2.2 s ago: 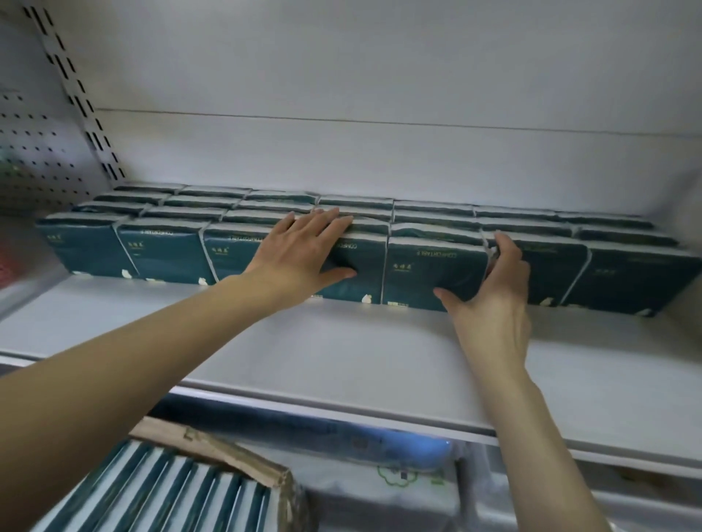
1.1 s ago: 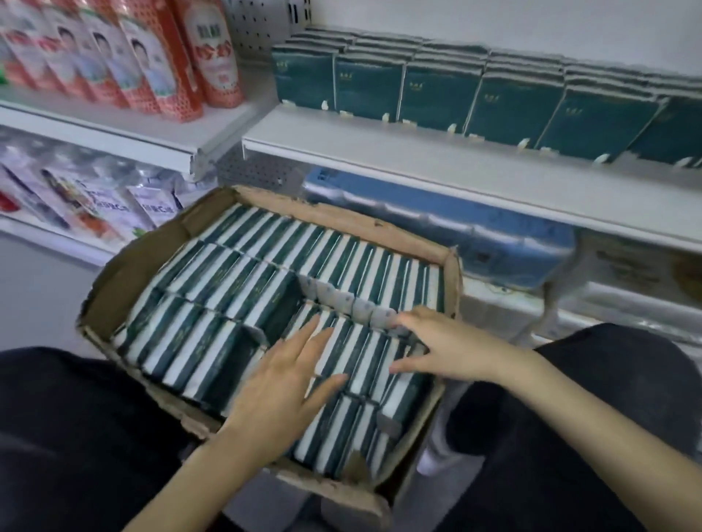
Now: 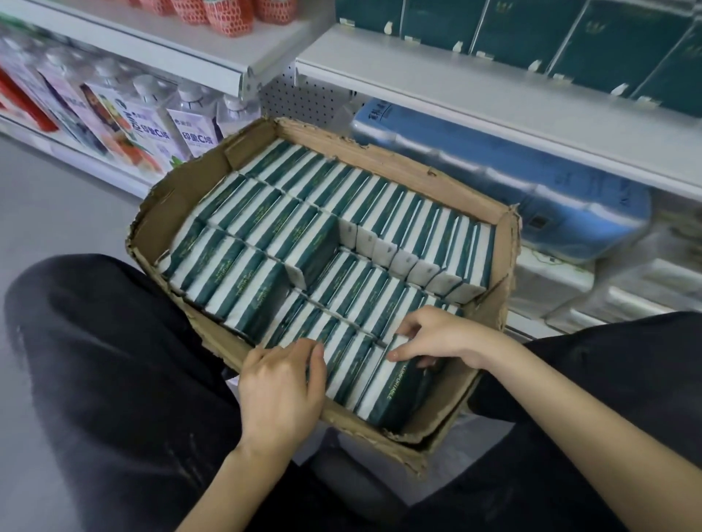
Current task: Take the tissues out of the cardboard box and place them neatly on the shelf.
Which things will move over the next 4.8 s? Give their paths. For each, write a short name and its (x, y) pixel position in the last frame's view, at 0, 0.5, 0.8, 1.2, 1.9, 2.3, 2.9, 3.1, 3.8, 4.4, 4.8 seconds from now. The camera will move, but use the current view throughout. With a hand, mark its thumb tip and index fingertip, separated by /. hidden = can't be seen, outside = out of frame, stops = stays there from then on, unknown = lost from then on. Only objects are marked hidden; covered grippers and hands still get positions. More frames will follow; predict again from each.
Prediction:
green tissue pack: (393, 386) (394, 286) (506, 182) outside outside outside outside stops
green tissue pack: (311, 250) (311, 250) (311, 250) (311, 250) (311, 250) (311, 250) (311, 250) (311, 250) (311, 250) (315, 248) (330, 258)
cardboard box of tissues: (327, 280) (327, 280) (327, 280) (327, 280) (327, 280) (327, 280) (327, 280) (327, 280) (386, 306) (380, 301) (385, 306)
left hand: (311, 343)/(317, 363) (341, 304)/(343, 280) (474, 210)/(449, 149) outside outside outside (647, 12)/outside (507, 23)/outside (203, 204)/(156, 176) (205, 204)/(180, 196) (219, 228)/(191, 218)
right hand: (384, 356)/(394, 336) (425, 269)/(428, 274) (561, 178)/(539, 168) outside outside outside outside (548, 48)/outside (284, 255)/(297, 213) (294, 241)/(315, 203) (307, 246)/(331, 210)

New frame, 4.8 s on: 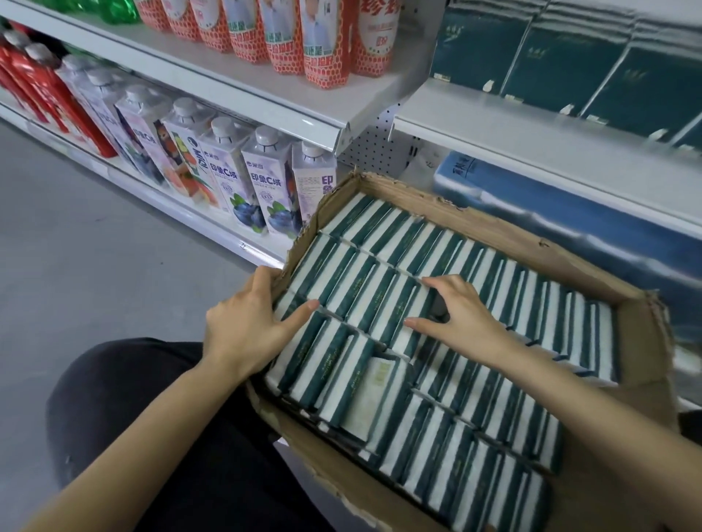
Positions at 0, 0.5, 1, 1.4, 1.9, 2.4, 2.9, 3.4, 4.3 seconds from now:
green tissue pack: (412, 324) (443, 356) (458, 381) (499, 355) outside outside outside outside outside
cardboard box of tissues: (450, 367) (484, 390) (498, 403) (507, 385) stops
left hand: (316, 299)/(274, 278) (350, 337)/(307, 301) (378, 355)/(324, 312) (429, 309)/(392, 271) outside outside outside outside outside
right hand: (400, 317)/(418, 272) (436, 336)/(443, 298) (456, 363)/(457, 343) (525, 335)/(526, 330) outside outside outside outside outside

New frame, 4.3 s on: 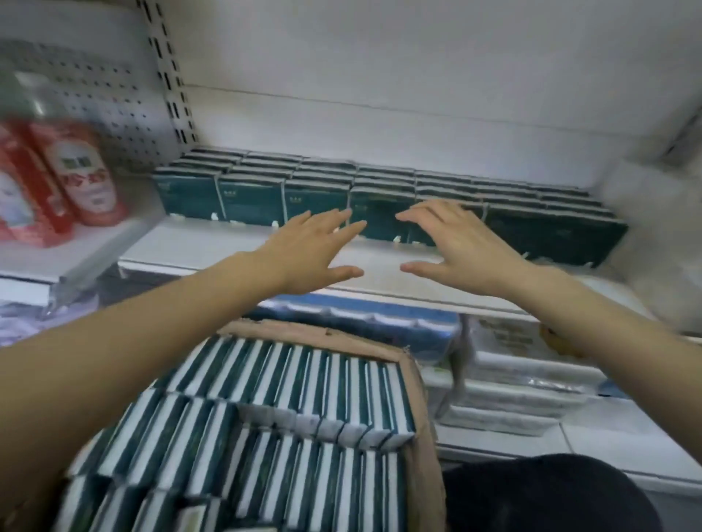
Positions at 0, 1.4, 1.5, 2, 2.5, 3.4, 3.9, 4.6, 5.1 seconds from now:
green tissue pack: hidden outside outside (287, 505) (282, 503) (245, 402) (155, 228) (177, 206) (208, 217)
left hand: (360, 267)/(364, 215) outside/(195, 468) outside/(195, 470) outside/(198, 468) outside/(198, 466) (181, 453)/(184, 390) (68, 229)/(97, 201) (130, 204)/(149, 203) (163, 224)/(182, 223)
right hand: (401, 265)/(397, 212) outside outside (309, 467)/(304, 453) (286, 510)/(288, 469) (268, 400)/(277, 377) (173, 245)/(197, 217) (198, 223)/(212, 204) (206, 218)/(218, 213)

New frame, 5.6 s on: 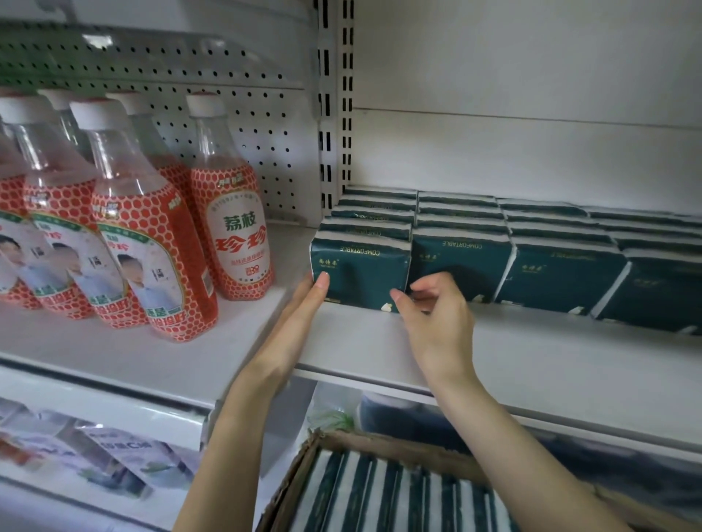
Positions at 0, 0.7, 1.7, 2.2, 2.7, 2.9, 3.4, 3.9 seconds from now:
left hand: (306, 265)/(306, 275) (326, 287)/(317, 260) outside outside outside outside outside outside
right hand: (395, 290)/(411, 288) (390, 287)/(406, 290) outside outside outside outside outside outside

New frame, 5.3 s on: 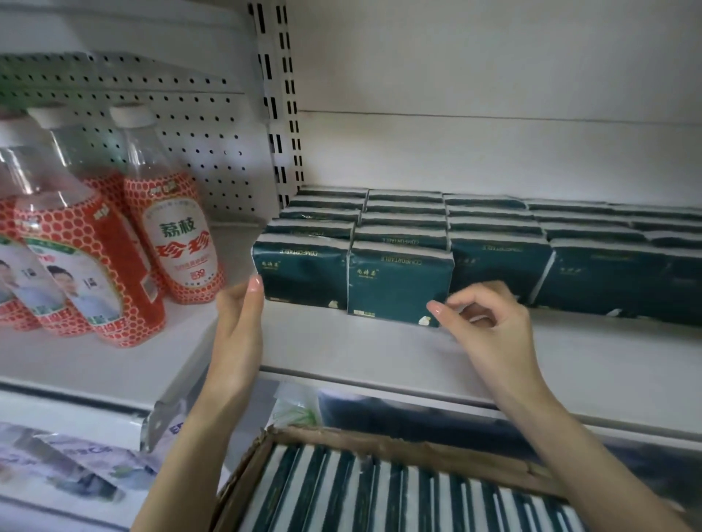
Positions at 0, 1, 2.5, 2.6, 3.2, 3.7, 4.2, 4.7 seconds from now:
left hand: (251, 277)/(261, 278) (250, 291)/(270, 277) outside outside outside outside outside outside
right hand: (429, 308)/(442, 314) (410, 315)/(411, 294) outside outside outside outside outside outside/(568, 460)

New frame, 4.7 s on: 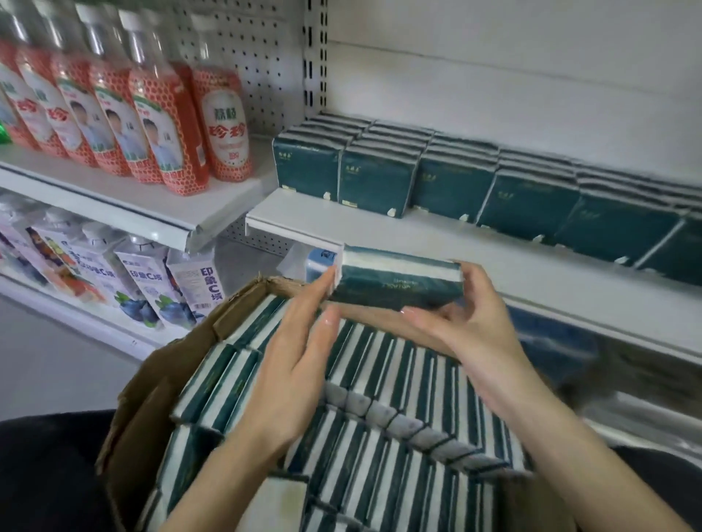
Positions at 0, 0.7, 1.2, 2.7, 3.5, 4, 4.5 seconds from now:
green tissue pack: (397, 280) (468, 215) (450, 197) (440, 204) stops
green tissue pack: (274, 507) hidden hidden (265, 525) (295, 504) (282, 463) (317, 394)
left hand: (332, 310)/(339, 266) (406, 196)/(411, 134) (422, 194)/(418, 138) (187, 516)/(187, 482) (176, 528)/(202, 501) outside/(212, 475) (227, 482)/(244, 412)
right hand: (397, 314)/(428, 266) (475, 228)/(500, 216) (457, 222)/(492, 200) (254, 520)/(287, 466) (313, 451)/(297, 437) (309, 454)/(308, 432) (330, 416)/(339, 368)

